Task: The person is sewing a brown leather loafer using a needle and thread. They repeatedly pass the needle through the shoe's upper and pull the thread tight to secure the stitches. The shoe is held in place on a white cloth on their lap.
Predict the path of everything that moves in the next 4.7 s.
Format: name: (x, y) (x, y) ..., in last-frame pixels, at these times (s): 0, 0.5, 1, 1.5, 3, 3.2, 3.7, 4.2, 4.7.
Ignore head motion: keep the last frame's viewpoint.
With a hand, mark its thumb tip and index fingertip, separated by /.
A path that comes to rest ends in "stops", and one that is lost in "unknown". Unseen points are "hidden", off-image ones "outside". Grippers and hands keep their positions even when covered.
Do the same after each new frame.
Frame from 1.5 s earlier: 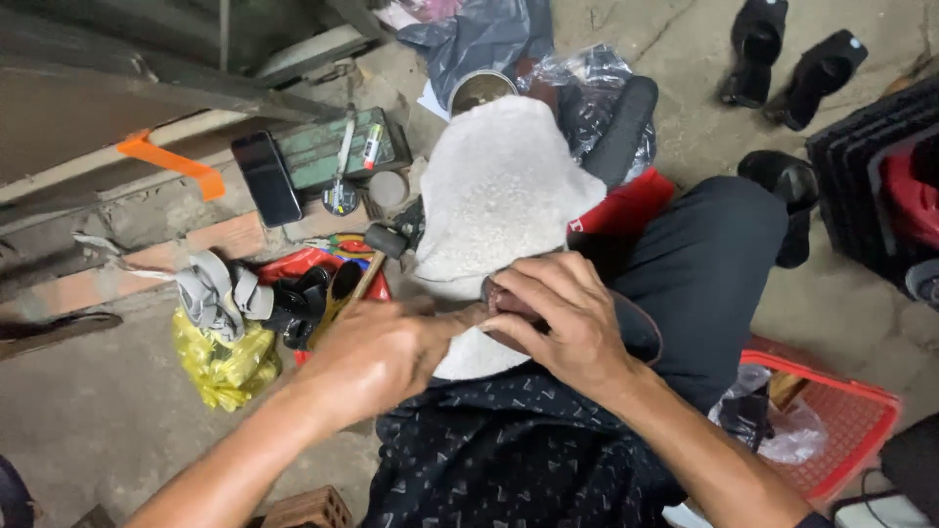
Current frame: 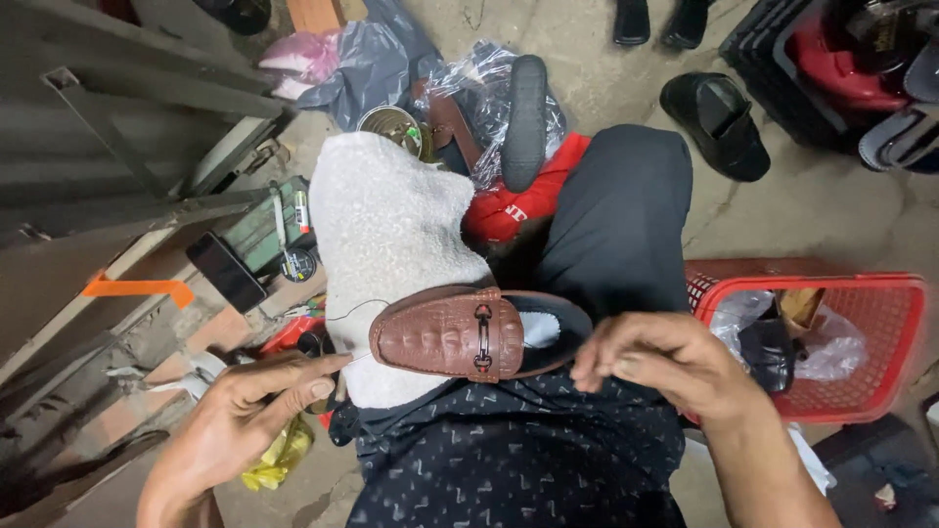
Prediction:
brown leather loafer: (477, 334) (467, 335) (463, 339) (465, 337) (459, 334) (456, 332) (467, 327) (469, 321) (461, 324)
wooden-handled stitching awl: (337, 367) (336, 369) (325, 375) (326, 374) (358, 358) (339, 363) (342, 380) stops
left hand: (324, 390)/(351, 381) (322, 376)/(355, 363) (321, 379)/(355, 355) (307, 375)/(367, 352) (376, 359)/(353, 365) (380, 362)/(335, 365) (390, 371)/(354, 363) (375, 358)/(376, 354) (376, 345)/(376, 342)
right hand: (615, 363)/(599, 375) (479, 339)/(460, 323) (442, 335)/(407, 328) (448, 345)/(422, 330) (499, 337)/(477, 326) (497, 331)/(475, 326) (508, 326)/(486, 322) (503, 329)/(488, 312) (497, 332)/(495, 325)

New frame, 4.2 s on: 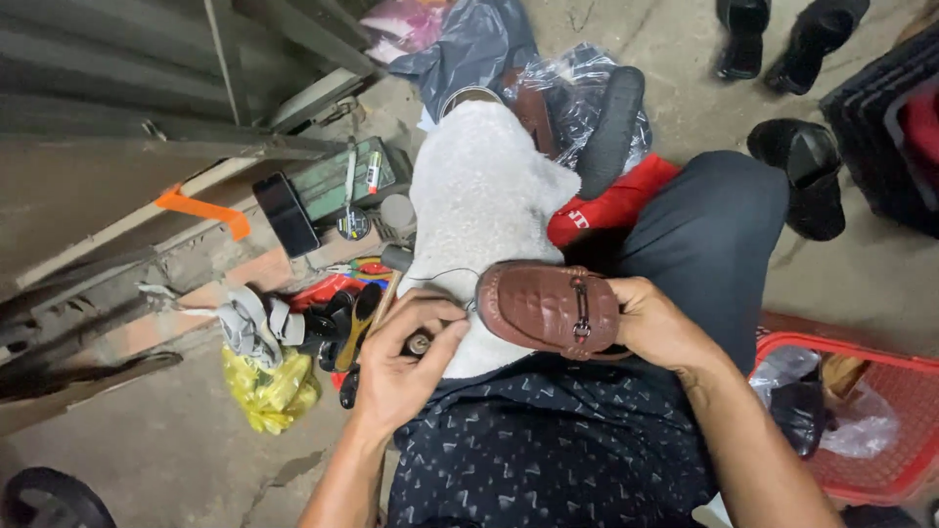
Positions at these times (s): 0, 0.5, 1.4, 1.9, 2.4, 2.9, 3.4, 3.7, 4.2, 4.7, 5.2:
brown leather loafer: (555, 309) (550, 309) (546, 313) (544, 310) (534, 316) (536, 321) (552, 324) (570, 322) (532, 323) (572, 308) (565, 307)
wooden-handled stitching awl: (420, 342) (426, 339) (383, 331) (412, 328) (217, 340) (416, 320) (396, 318) (391, 344) (405, 361) (489, 358) (433, 311)
black sewing thread: (448, 274) (446, 276) (453, 281) (466, 280) (426, 317) (449, 273) (455, 294) (435, 286) (474, 315) (513, 293) (500, 272)
left hand: (462, 324)/(463, 320) (468, 311)/(470, 308) (415, 313)/(412, 278) (437, 311)/(455, 277) (222, 312)/(199, 360) (479, 324)/(425, 326) (443, 308)/(449, 298) (427, 317)/(410, 328) (441, 330)/(431, 303) (510, 306)/(502, 291) (490, 284)/(469, 230)
right hand: (571, 327)/(558, 307) (566, 328)/(564, 321) (567, 329)/(565, 324) (564, 325)/(552, 307) (563, 327)/(541, 314) (588, 338)/(603, 357) (733, 318)/(767, 292) (445, 328)/(443, 290) (497, 348)/(504, 273) (536, 335)/(550, 239) (534, 316)/(518, 213)

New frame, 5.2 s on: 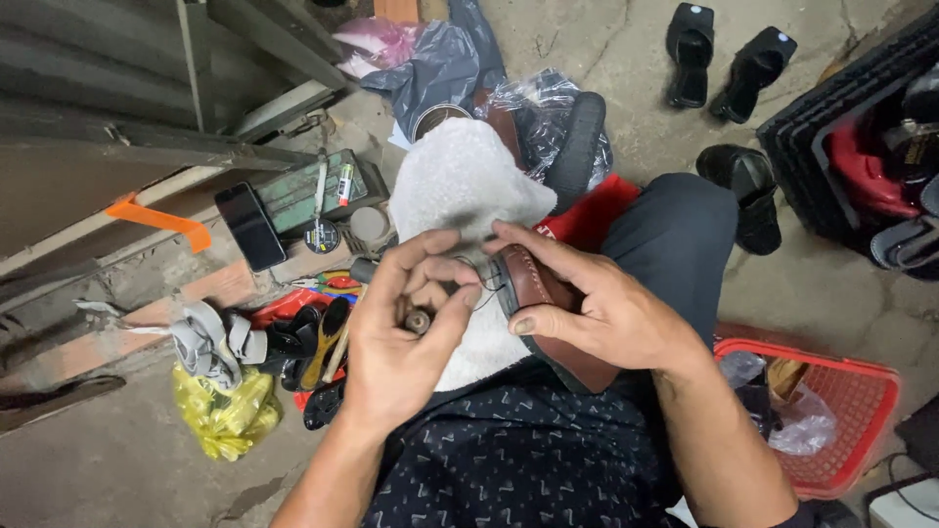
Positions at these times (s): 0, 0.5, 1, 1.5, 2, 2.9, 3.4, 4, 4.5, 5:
brown leather loafer: (550, 311) (501, 300) (426, 330) (367, 275) (367, 275) (509, 272) (524, 282) (590, 300) (587, 309) (580, 309)
wooden-handled stitching awl: (417, 320) (163, 408) (295, 348) (289, 329) (277, 318) (415, 322) (444, 325) (410, 302) (508, 312) (505, 312)
black sewing thread: (481, 282) (423, 302) (446, 286) (380, 296) (377, 300) (407, 283) stops
left hand: (473, 293)/(452, 239) (116, 372)/(96, 359) (320, 323)/(322, 307) (334, 312)/(345, 304) (308, 309)/(315, 335) (461, 301)/(444, 266) (481, 306)/(482, 267) (423, 315)/(418, 270) (481, 354)/(506, 310) (474, 350)/(507, 311)
right hand: (515, 324)/(499, 224) (486, 325)/(491, 237) (503, 352)/(523, 277) (554, 377)/(563, 396) (671, 343)/(690, 356) (577, 369)/(604, 395) (494, 354)/(524, 219) (570, 305)/(528, 230) stops

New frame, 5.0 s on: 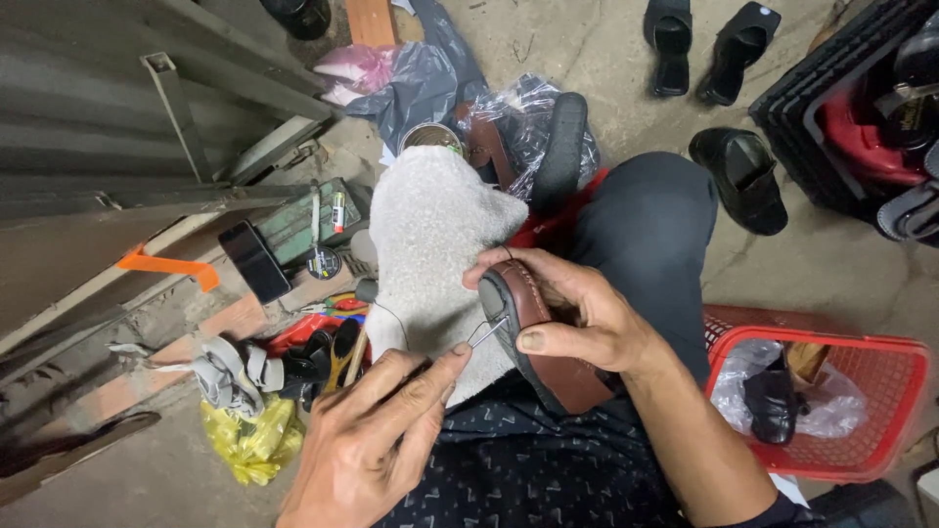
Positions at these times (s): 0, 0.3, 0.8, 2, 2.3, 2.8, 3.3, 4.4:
brown leather loafer: (540, 337) (531, 332) (490, 324) (500, 346) (500, 346) (500, 346) (483, 352) (478, 351)
wooden-handled stitching awl: (462, 349) (452, 348) (402, 331) (370, 329) (366, 358) (359, 373) (338, 380) (347, 340)
left hand: (436, 389)/(463, 349) (422, 386)/(450, 346) (365, 375)/(417, 320) (362, 350)/(387, 328) (366, 355)/(390, 333) (349, 378)/(373, 349) (348, 375)/(372, 350) (351, 335)/(385, 331)
right hand: (519, 339)/(482, 261) (502, 337)/(478, 257) (452, 325)/(443, 262) (780, 407)/(771, 390) (626, 382)/(620, 355) (607, 407)/(588, 378) (561, 384)/(538, 374) (476, 324)/(458, 308)

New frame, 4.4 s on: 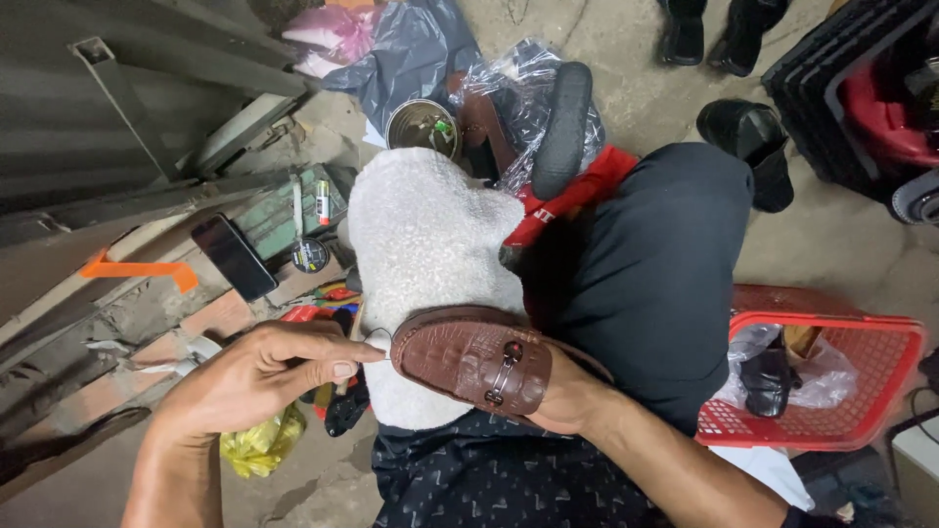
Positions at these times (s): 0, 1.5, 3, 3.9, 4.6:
brown leather loafer: (484, 364) (496, 347) (508, 344) (504, 343) (499, 342)
wooden-handled stitching awl: (345, 370) (366, 358) (393, 381) (366, 381) (389, 354)
black sewing thread: (377, 334) (377, 334) (377, 334) (377, 334) (398, 324)
left hand: (349, 365)/(386, 355) (419, 356)/(354, 357) (415, 375)/(421, 354) (410, 376)/(374, 368) (424, 351)/(382, 374)
right hand: (483, 340)/(462, 321) (532, 365)/(515, 354) (535, 366)/(529, 363) (535, 366)/(530, 365) (522, 364)/(538, 377)

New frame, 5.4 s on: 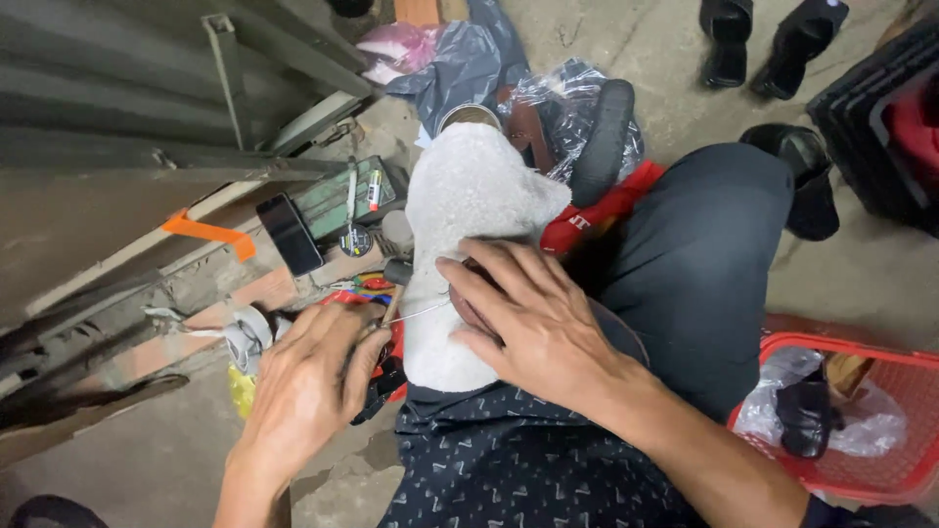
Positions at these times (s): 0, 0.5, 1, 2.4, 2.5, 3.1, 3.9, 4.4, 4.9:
brown leather loafer: (506, 308) (529, 307) (548, 314) (532, 285) (529, 287) (517, 290) (554, 316) (548, 312) (514, 291)
wooden-handled stitching awl: (376, 331) (379, 305) (413, 323) (447, 300) (448, 302) (400, 311) (342, 310) (459, 277) (385, 323)
black sewing thread: (423, 304) (436, 282) (463, 286) (444, 228) (442, 231) (442, 244) (442, 259) (425, 214) (443, 258)
left hand: (384, 334)/(373, 327) (377, 317)/(379, 312) (419, 313)/(433, 326) (478, 287)/(473, 283) (474, 288)/(467, 287) (409, 285)/(409, 292) (372, 299)/(382, 281) (512, 291)/(493, 239) (425, 309)/(428, 286)
right hand: (455, 335)/(443, 266) (481, 301)/(461, 232) (502, 294)/(484, 222) (500, 300)/(484, 230) (497, 301)/(480, 230) (483, 308)/(472, 235) (629, 352)/(608, 312) (784, 387)/(793, 411) (494, 317)/(487, 230)

